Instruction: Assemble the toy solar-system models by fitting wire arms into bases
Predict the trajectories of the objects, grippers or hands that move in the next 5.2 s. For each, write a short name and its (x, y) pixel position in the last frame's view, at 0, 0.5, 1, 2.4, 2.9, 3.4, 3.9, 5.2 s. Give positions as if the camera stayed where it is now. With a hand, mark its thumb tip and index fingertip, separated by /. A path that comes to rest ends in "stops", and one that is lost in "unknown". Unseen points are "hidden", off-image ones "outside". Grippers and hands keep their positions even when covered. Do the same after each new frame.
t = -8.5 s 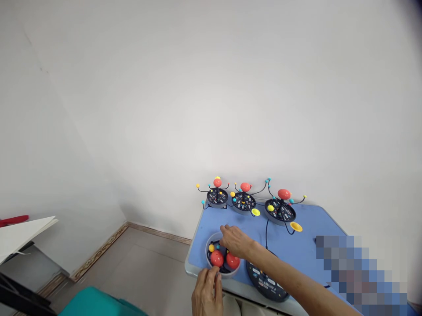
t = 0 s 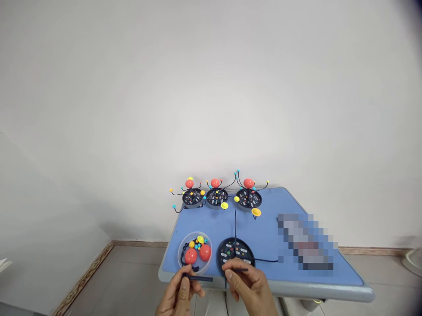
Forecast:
straight black arm with ring: (198, 278) (196, 282) (193, 286) (205, 284) (224, 290) (246, 297) (232, 259) (225, 243)
curved black wire: (236, 269) (225, 278) (225, 282) (228, 271) (234, 269) (239, 267) (218, 245) (211, 231)
right hand: (225, 266)/(222, 271) (224, 272)/(226, 292) (225, 282)/(218, 293) (221, 271)/(219, 288) unknown

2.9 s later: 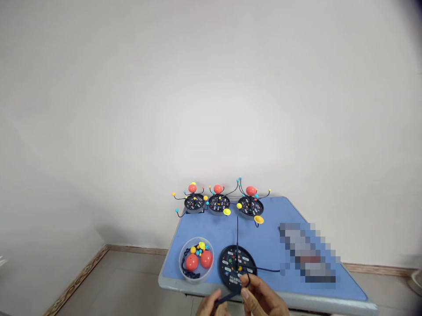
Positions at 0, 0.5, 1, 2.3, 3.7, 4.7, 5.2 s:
straight black arm with ring: (229, 295) (251, 303) (236, 265) (227, 248) stops
curved black wire: (239, 274) (244, 272) (222, 250) (215, 236) (215, 235) (220, 237) (219, 239)

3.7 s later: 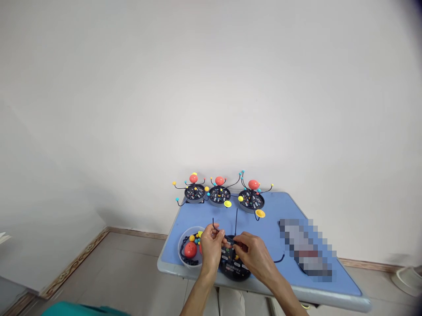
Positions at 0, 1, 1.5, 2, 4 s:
left hand: (226, 227)/(220, 226) (228, 243)/(225, 234) (212, 261)/(216, 253) (186, 268)/(184, 251) (187, 235)/(194, 237)
right hand: (238, 245)/(233, 253) (239, 247)/(235, 245) (237, 246)/(237, 252) (199, 248)/(195, 259) (233, 263)/(230, 269)

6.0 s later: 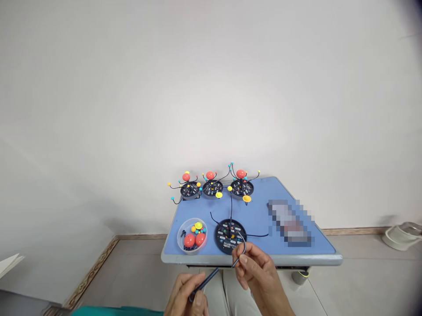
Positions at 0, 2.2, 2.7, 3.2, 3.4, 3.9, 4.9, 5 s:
straight black arm with ring: hidden hidden (245, 260) (239, 242) (237, 243) (235, 244) (230, 251) (229, 252)
curved black wire: (243, 250) hidden (261, 272) (247, 254) (244, 257) (242, 258) (230, 264) (229, 262)

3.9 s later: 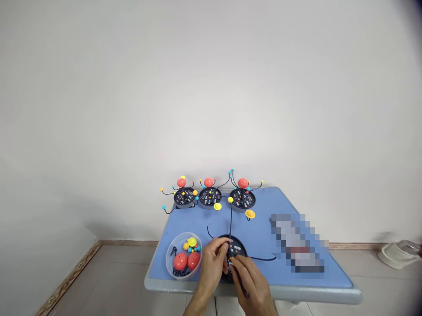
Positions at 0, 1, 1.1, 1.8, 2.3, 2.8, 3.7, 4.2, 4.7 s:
straight black arm with ring: (236, 272) (228, 280) (228, 280) (229, 273) stops
curved black wire: (246, 294) (228, 298) (228, 295) (229, 300) stops
short curved black wire: hidden hidden hidden hidden hidden hidden hidden (175, 243) (196, 251)
left hand: (229, 241)/(232, 242) (232, 248)/(234, 250) (232, 247)/(234, 250) (202, 260)/(206, 258) (178, 280)/(182, 266) (175, 285)/(179, 271) (175, 280)/(175, 270) (170, 280)/(171, 268) (169, 256)/(176, 264)
right hand: (236, 270)/(230, 262) (230, 269)/(220, 256) (231, 269)/(220, 255) (250, 271)/(239, 261) (192, 250)/(188, 255) unknown

